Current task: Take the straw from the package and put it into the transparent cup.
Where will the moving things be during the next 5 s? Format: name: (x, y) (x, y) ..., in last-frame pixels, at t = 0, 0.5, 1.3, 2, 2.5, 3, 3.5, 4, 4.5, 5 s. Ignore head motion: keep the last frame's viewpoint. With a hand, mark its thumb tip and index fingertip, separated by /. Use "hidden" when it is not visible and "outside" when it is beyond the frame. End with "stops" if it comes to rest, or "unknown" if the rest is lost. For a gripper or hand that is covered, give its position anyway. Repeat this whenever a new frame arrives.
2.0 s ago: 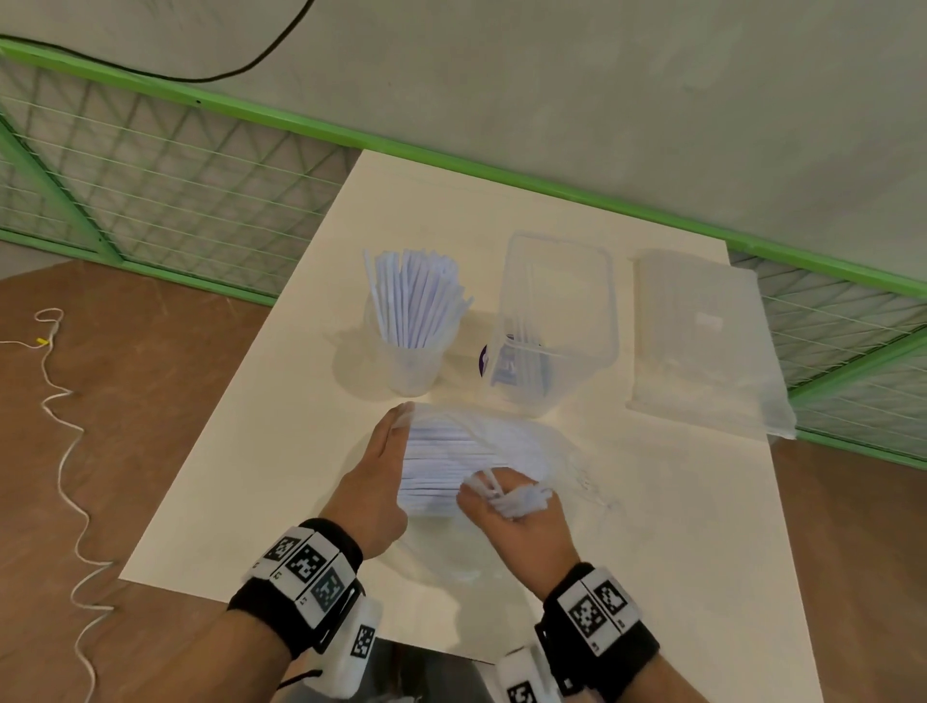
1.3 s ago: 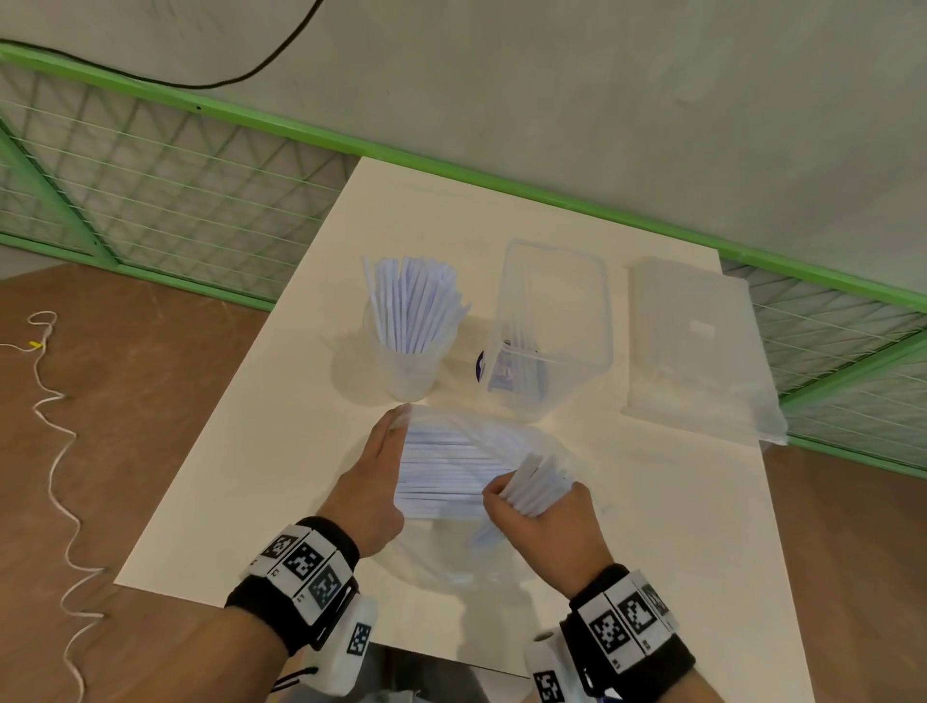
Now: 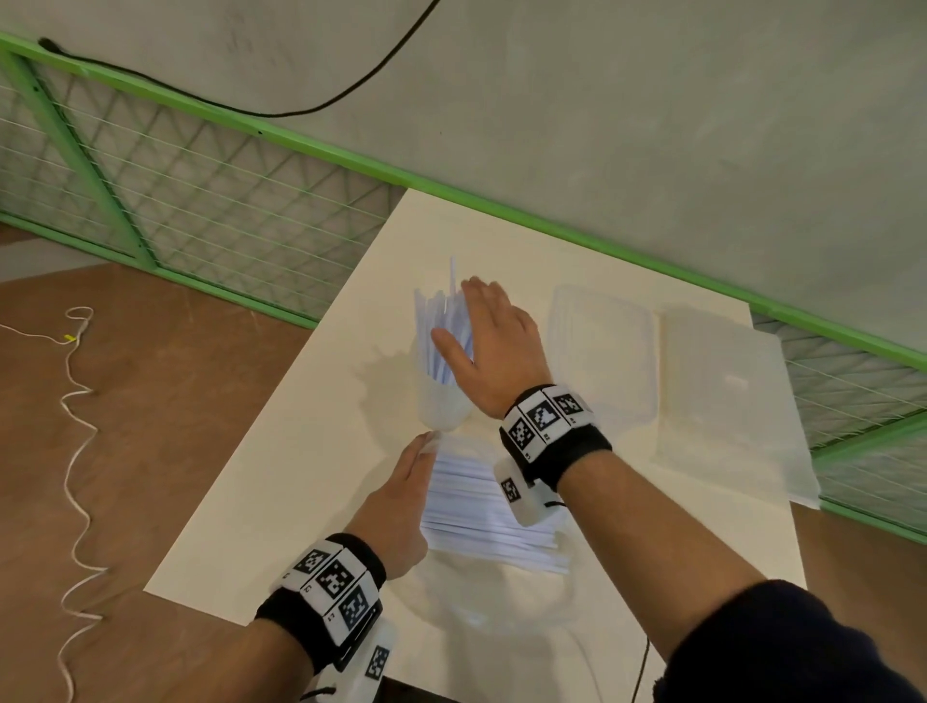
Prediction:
bunch of white wrapped straws: hidden hidden hidden hidden hidden hidden (518, 542) (545, 528) (548, 505) (522, 277)
left hand: (410, 528)/(438, 433) (410, 529)/(438, 433) (419, 539)/(453, 440) (435, 543)/(466, 443) (434, 544)/(467, 445) (430, 543)/(465, 445) (423, 537)/(459, 438) (428, 535)/(460, 437) (425, 534)/(458, 437) (421, 529)/(452, 435)
right hand: (441, 328)/(471, 281) (429, 323)/(444, 259) (489, 550)/(467, 527) (496, 594)/(482, 557) (495, 580)/(485, 558) (488, 569)/(485, 547) (491, 532)/(499, 524) (506, 515)/(530, 545) (519, 502)/(531, 515) (484, 285)/(495, 287)

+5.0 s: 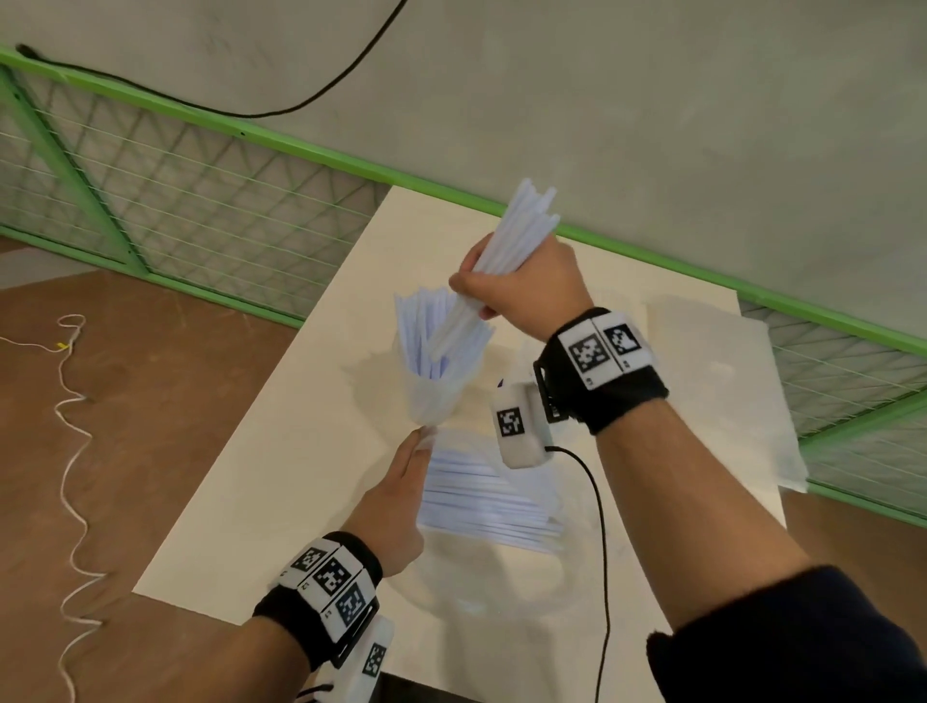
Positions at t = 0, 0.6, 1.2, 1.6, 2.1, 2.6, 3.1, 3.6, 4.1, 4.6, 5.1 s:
bunch of white wrapped straws: hidden hidden hidden hidden hidden hidden hidden (492, 526) (535, 511) (563, 527) (564, 533)
right hand: (457, 277)/(468, 279) (455, 287)/(475, 248) (405, 317)/(434, 259) (414, 300)/(416, 271) (487, 569)/(459, 526) (480, 569)/(468, 541) (474, 537)/(466, 512) (480, 526)/(491, 529) (483, 507)/(499, 517) (533, 492)/(550, 498) (543, 521)/(559, 548)

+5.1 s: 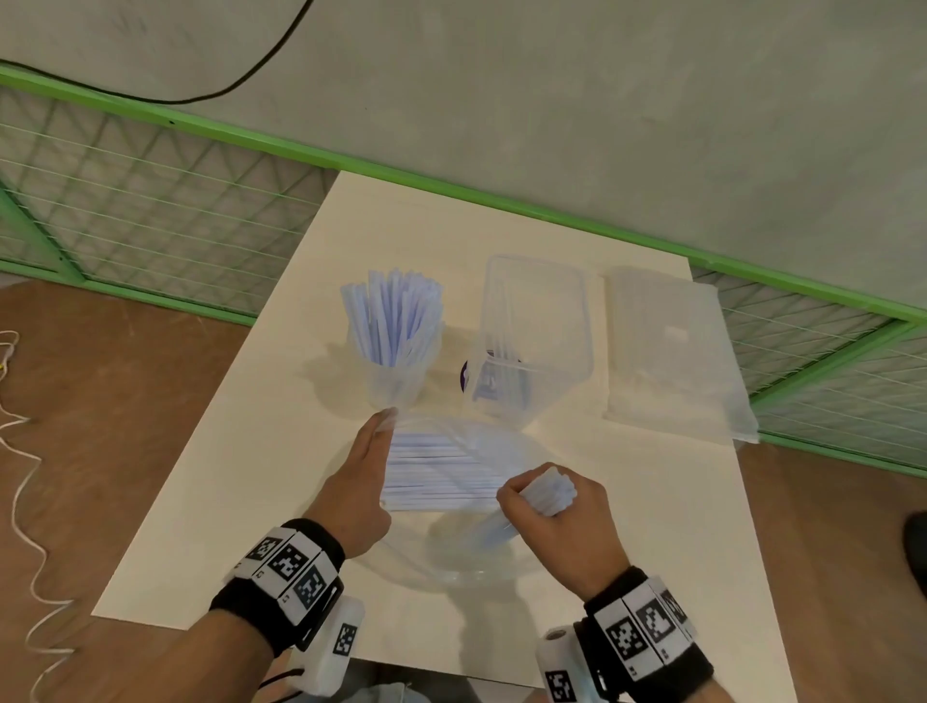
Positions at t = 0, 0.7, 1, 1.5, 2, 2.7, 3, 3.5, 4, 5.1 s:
bunch of white wrapped straws: (530, 504) (445, 246) (407, 287) hidden hidden hidden hidden hidden hidden hidden
left hand: (373, 507)/(395, 413) (374, 507)/(395, 411) (372, 506)/(390, 410) (373, 505)/(386, 408) (369, 507)/(386, 409) (371, 502)/(383, 404) (367, 504)/(383, 405) (371, 500)/(388, 403) (380, 505)/(394, 407) (409, 528)/(434, 427)
right hand: (509, 495)/(527, 520) (432, 223)/(433, 235) (371, 264)/(397, 235) (358, 318)/(381, 265) (348, 320)/(378, 251) (346, 297)/(347, 293) (364, 271)/(361, 270) (358, 280)/(364, 284) (371, 265)/(349, 239) (474, 537)/(461, 521)

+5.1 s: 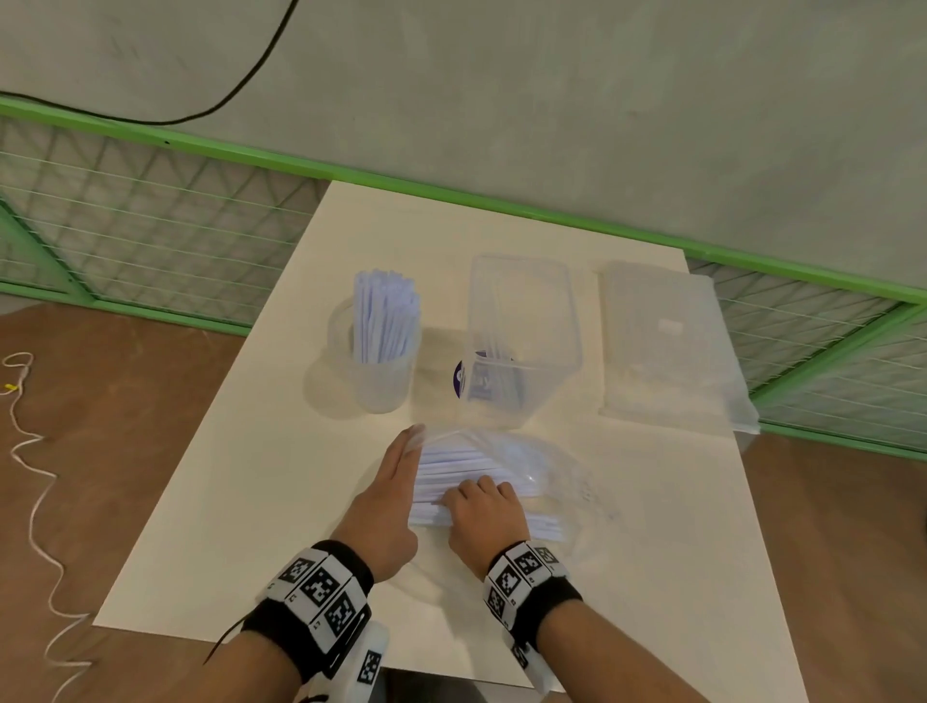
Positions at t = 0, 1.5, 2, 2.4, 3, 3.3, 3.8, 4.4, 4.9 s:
bunch of white wrapped straws: (485, 519) (491, 497) (475, 475) (403, 250) hidden hidden hidden hidden hidden
left hand: (401, 530)/(422, 428) (385, 516)/(407, 416) (379, 519)/(402, 419) (369, 517)/(391, 418) (366, 508)/(384, 411) (364, 508)/(382, 409) (364, 505)/(378, 405) (385, 519)/(401, 415) (397, 529)/(416, 424)
right hand: (469, 538)/(457, 523) (449, 494)/(459, 491) (455, 460)/(469, 479) (392, 228)/(391, 237) (350, 240)/(393, 181) (331, 324)/(354, 259) (316, 324)/(307, 269) (450, 506)/(423, 488) (456, 540)/(441, 496)

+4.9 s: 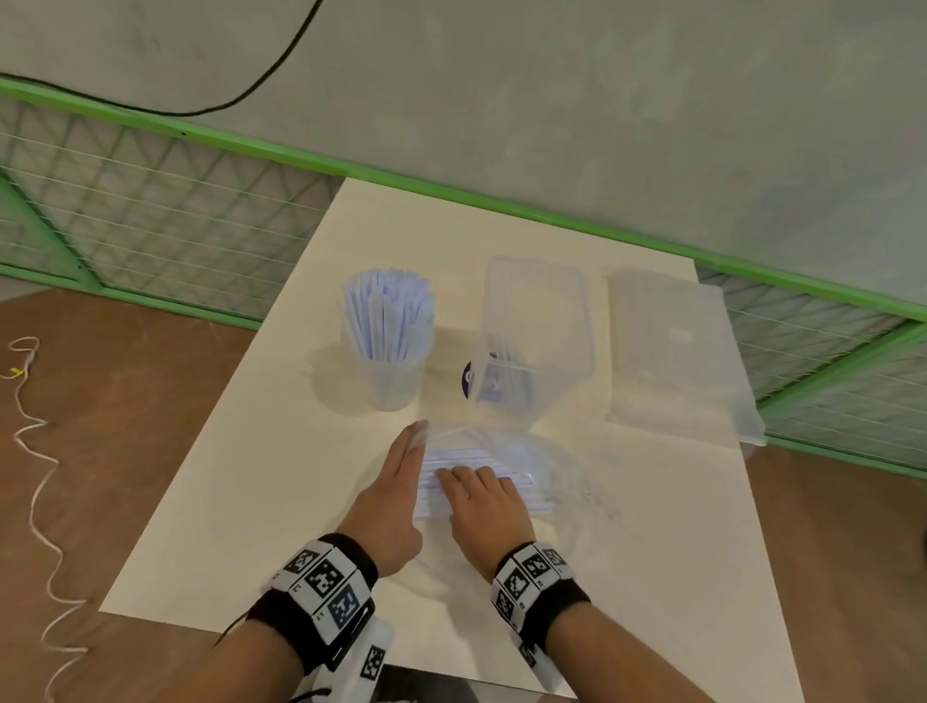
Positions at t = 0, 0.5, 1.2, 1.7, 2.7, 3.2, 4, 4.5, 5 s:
bunch of white wrapped straws: hidden hidden (477, 505) (508, 480) (498, 489) (427, 259) hidden hidden hidden
left hand: (405, 527)/(427, 423) (401, 529)/(420, 424) (391, 519)/(409, 416) (388, 516)/(407, 414) (384, 519)/(406, 414) stops
right hand: (461, 540)/(448, 496) (465, 544)/(451, 523) (453, 512)/(455, 486) (465, 470)/(482, 475) (481, 478)/(500, 494) (408, 245)/(407, 253) (376, 300)/(406, 222) (367, 333)/(369, 279) (353, 314)/(358, 251)

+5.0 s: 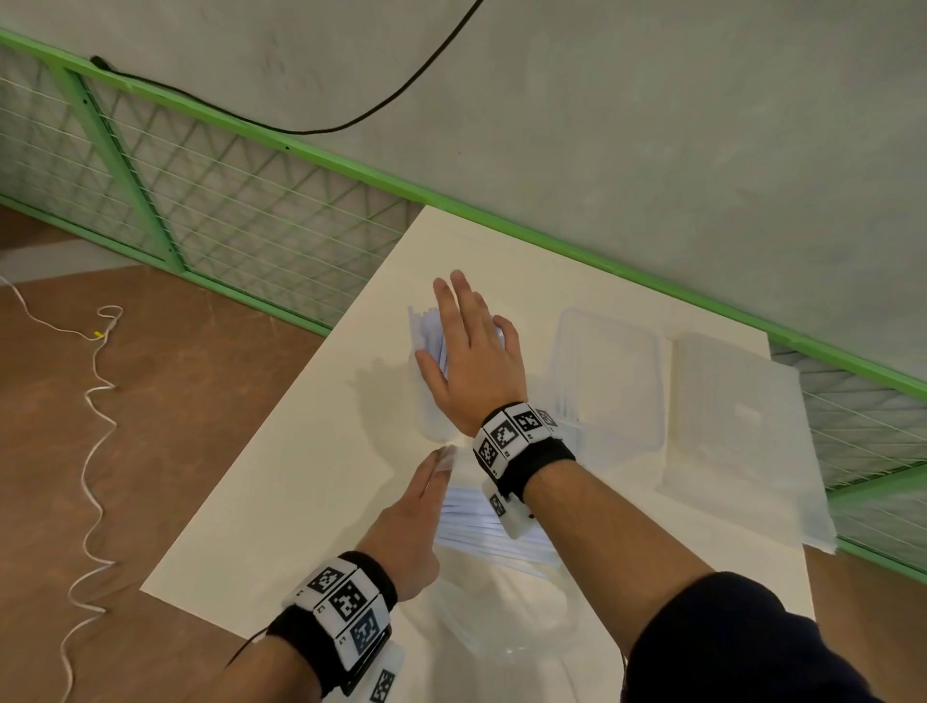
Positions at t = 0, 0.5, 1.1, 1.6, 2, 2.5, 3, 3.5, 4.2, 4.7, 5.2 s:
bunch of white wrapped straws: hidden hidden hidden hidden (513, 571) (513, 572) (512, 571) (519, 589) (611, 592) (602, 534) (518, 307)
left hand: (418, 549)/(453, 447) (416, 550)/(446, 448) (437, 561)/(474, 461) (437, 566)/(474, 464) (433, 566)/(474, 465) (432, 564)/(472, 463) (434, 563)/(470, 460) (418, 554)/(464, 457) (421, 551)/(464, 452) stops
right hand: (426, 347)/(441, 287) (419, 355)/(423, 299) (508, 611)/(494, 560) (507, 562)/(491, 536) (496, 571)/(487, 540) (499, 563)/(482, 534) (494, 563)/(490, 552) (519, 595)/(510, 596) (580, 577)/(587, 588) (574, 527)/(577, 534) (484, 311)/(492, 315)

